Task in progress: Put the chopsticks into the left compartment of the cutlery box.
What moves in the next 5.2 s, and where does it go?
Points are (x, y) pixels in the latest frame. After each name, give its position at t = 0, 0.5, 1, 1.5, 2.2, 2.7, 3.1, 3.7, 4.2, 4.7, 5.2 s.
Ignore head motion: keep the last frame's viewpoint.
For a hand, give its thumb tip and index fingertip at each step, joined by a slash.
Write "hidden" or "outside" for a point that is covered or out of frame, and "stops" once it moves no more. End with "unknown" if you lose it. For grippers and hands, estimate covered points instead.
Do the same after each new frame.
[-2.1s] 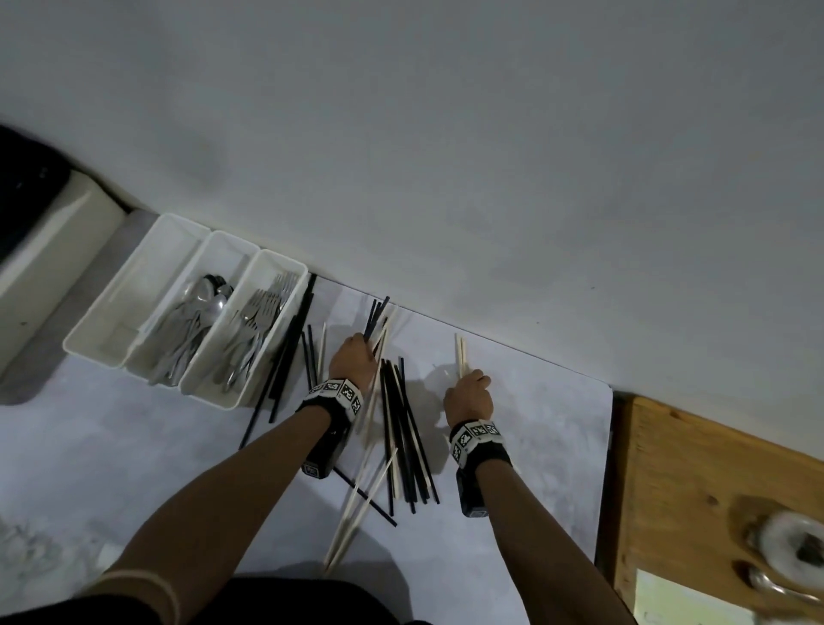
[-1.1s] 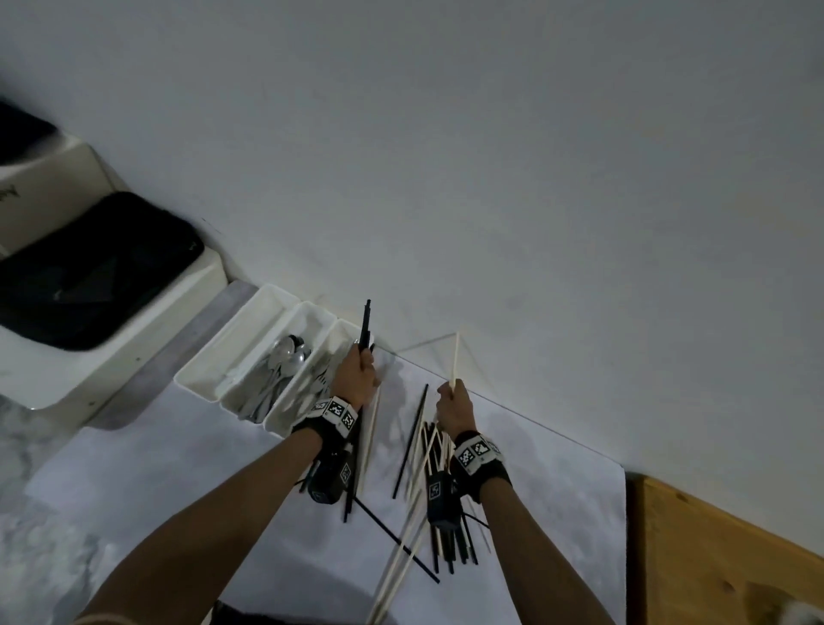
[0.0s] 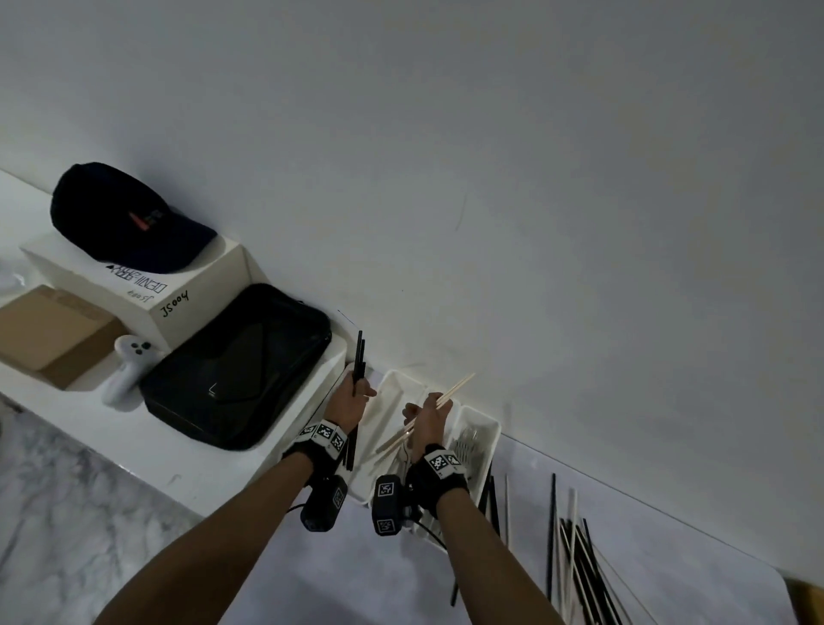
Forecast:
bunch of black chopsticks: (355, 397) (369, 420) (362, 434) (362, 434) (362, 434) (362, 434) (362, 434) (362, 434) (362, 434) hidden hidden
bunch of pale chopsticks: (417, 420) (384, 438) (376, 442) (376, 442) (376, 442) (376, 442) (376, 442) (376, 442) (376, 442) hidden hidden
bunch of black chopsticks: (479, 502) (479, 502) (479, 502) (479, 502) (479, 502) (504, 514) (508, 510) (513, 523) (501, 488) (390, 420) (361, 395)
bunch of black and pale chopsticks: (606, 603) (606, 603) (606, 603) (606, 603) (606, 603) (610, 601) (608, 587) (626, 566) (599, 505) (469, 430) (407, 412)
left hand: (362, 381)/(369, 388) (364, 443)/(368, 425) (442, 458)/(442, 447) (555, 564)/(526, 530) (539, 596)/(476, 550) (527, 559)/(493, 527) (534, 547)/(496, 513) (522, 530)/(504, 521) (509, 487)/(516, 503) (402, 409)/(405, 415) (370, 384)/(372, 391)
right hand: (434, 392)/(432, 393) (397, 448)/(407, 422) (479, 482)/(491, 462) (594, 612)/(628, 596) (611, 608)/(646, 575) (601, 591)/(615, 569) (599, 576)/(605, 572) (618, 541)/(614, 554) (593, 484)/(592, 489) (470, 408)/(466, 411) (410, 397)/(403, 397)

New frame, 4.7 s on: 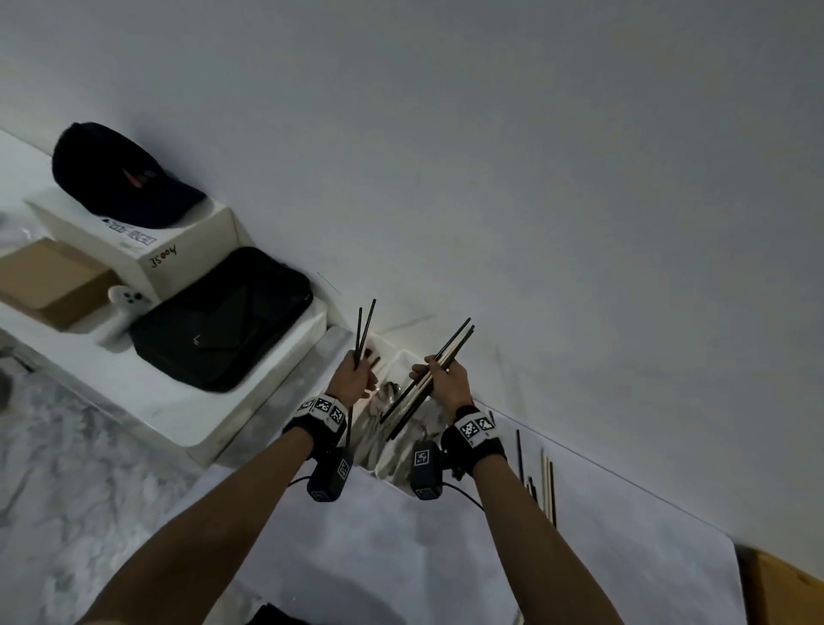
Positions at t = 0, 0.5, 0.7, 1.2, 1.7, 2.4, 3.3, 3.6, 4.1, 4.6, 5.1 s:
bunch of black chopsticks: (355, 369) (333, 349) (341, 373) (346, 379) hidden hidden hidden hidden hidden hidden hidden
bunch of black and pale chopsticks: (427, 380) (375, 365) (356, 388) (354, 386) hidden hidden hidden hidden hidden hidden hidden
bunch of pale and black chopsticks: hidden (542, 527) (542, 527) (542, 527) (542, 527) (542, 527) (542, 527) (542, 527) (555, 528) (586, 504) (582, 507)
left hand: (366, 358)/(369, 364) (342, 339)/(344, 346) (351, 368)/(351, 367) (362, 433)/(356, 380) (360, 464)/(343, 403) (359, 442)/(341, 401) (507, 492)/(472, 449) (518, 494)/(469, 466) (530, 487)/(486, 452) (509, 471)/(481, 451) (497, 481)/(474, 451)
right hand: (430, 362)/(427, 363) (379, 352)/(372, 353) (363, 379)/(362, 378) (376, 422)/(395, 392) (367, 457)/(405, 405) (382, 432)/(409, 398) (549, 547)/(597, 538) (541, 544)/(579, 524) (547, 523)/(569, 497) (565, 532)/(578, 501) (579, 516)/(574, 495)

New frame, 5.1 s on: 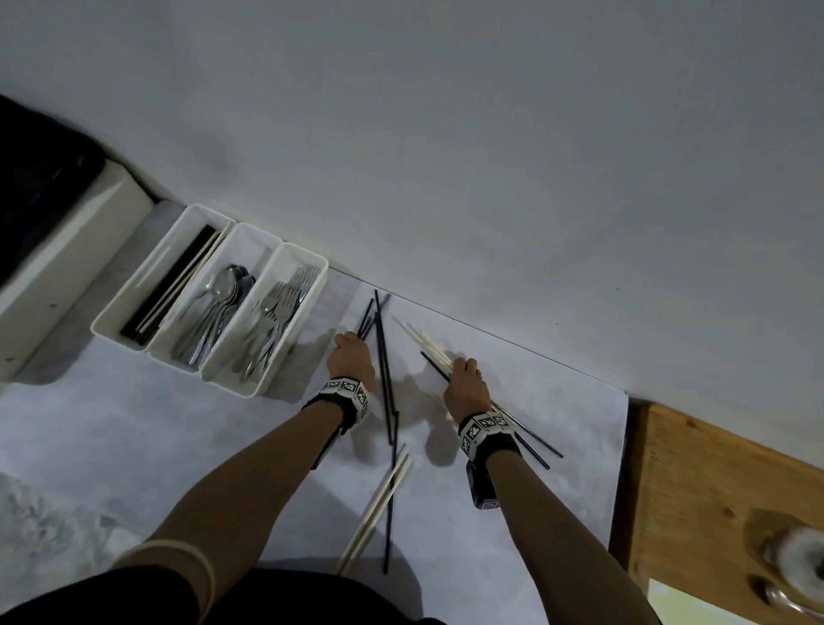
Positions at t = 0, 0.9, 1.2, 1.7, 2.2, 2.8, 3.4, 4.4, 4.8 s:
bunch of black chopsticks: (354, 345) (276, 314) (186, 283) (82, 218) (123, 226) (165, 281) hidden hidden hidden
bunch of pale and black chopsticks: (466, 381) (378, 330) (276, 300) (155, 205) (190, 226) (176, 283) hidden hidden hidden
left hand: (368, 365)/(344, 335) (283, 317)/(278, 326) (190, 297)/(180, 300) (84, 221)/(70, 223) (118, 218)/(128, 221) (153, 275)/(175, 265) (196, 306)/(207, 287) (406, 394)/(378, 361) (403, 377)/(380, 347)
right hand: (457, 392)/(457, 370) (366, 296)/(360, 332) (252, 267)/(262, 312) (139, 156)/(143, 213) (179, 190)/(189, 203) (157, 275)/(163, 271) (232, 318)/(259, 277) (432, 430)/(485, 394) (433, 434)/(455, 397)

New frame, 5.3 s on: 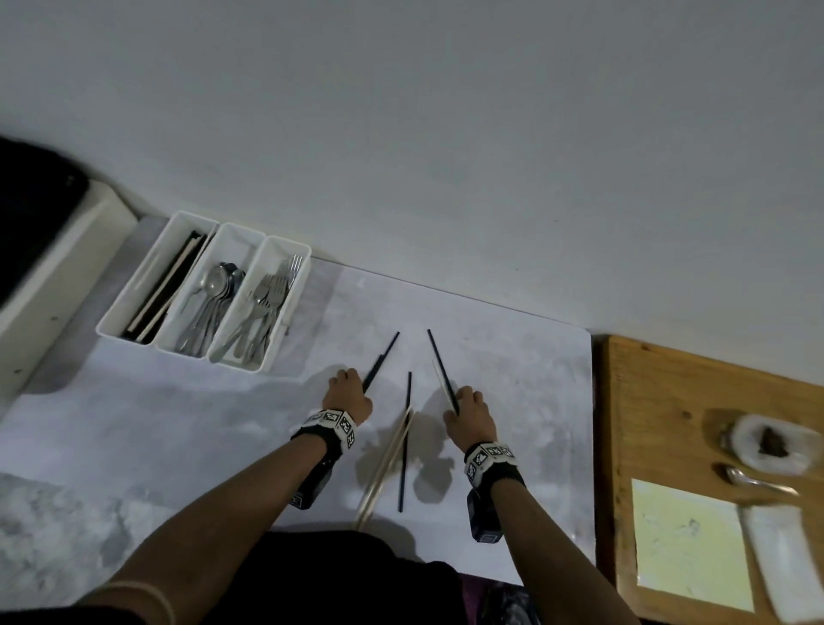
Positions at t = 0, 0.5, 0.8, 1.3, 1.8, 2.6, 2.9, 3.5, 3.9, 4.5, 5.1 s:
bunch of two black chopsticks and a pale one: (363, 387) (362, 410) (357, 417) (377, 403) (366, 379) (365, 384) (373, 382) (322, 333) (159, 241) (63, 193) (139, 245)
bunch of black and pale chopsticks: (451, 393) (424, 416) (414, 427) (445, 437) (458, 404) (454, 388) (459, 381) (404, 294) (262, 197) (169, 198) (183, 250)
left hand: (367, 397)/(353, 381) (374, 454)/(350, 406) (377, 454)/(345, 414) (371, 438)/(363, 407) (363, 412)/(357, 402) (378, 398)/(359, 383) (364, 390)/(360, 376) (328, 331)/(331, 350) (169, 227)/(181, 261) (70, 172)/(85, 216) (140, 228)/(158, 250)
right hand: (449, 413)/(457, 401) (391, 454)/(427, 432) (411, 452)/(422, 442) (436, 465)/(455, 450) (463, 425)/(469, 415) (460, 409)/(462, 399) (466, 396)/(465, 384) (385, 292)/(403, 321) (244, 177)/(248, 230) (156, 175)/(149, 224) (160, 234)/(166, 256)

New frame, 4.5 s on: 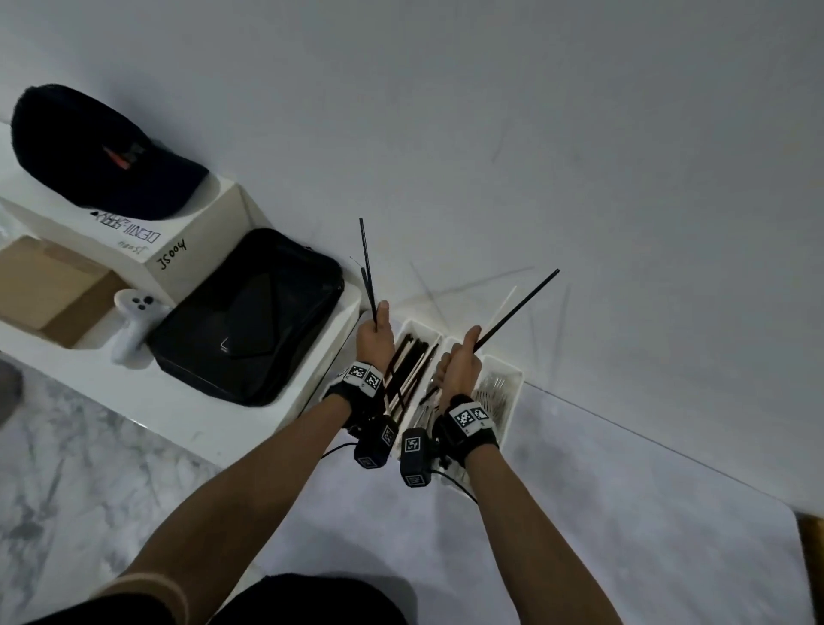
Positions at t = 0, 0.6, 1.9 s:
bunch of two black chopsticks and a pale one: (375, 316) (392, 354) hidden
bunch of black and pale chopsticks: (479, 343) (431, 366) hidden
left hand: (386, 300)/(386, 337) (402, 343)/(405, 360) (389, 421)/(400, 393)
right hand: (475, 323)/(458, 363) (422, 352)/(412, 368) (461, 420)/(487, 398)

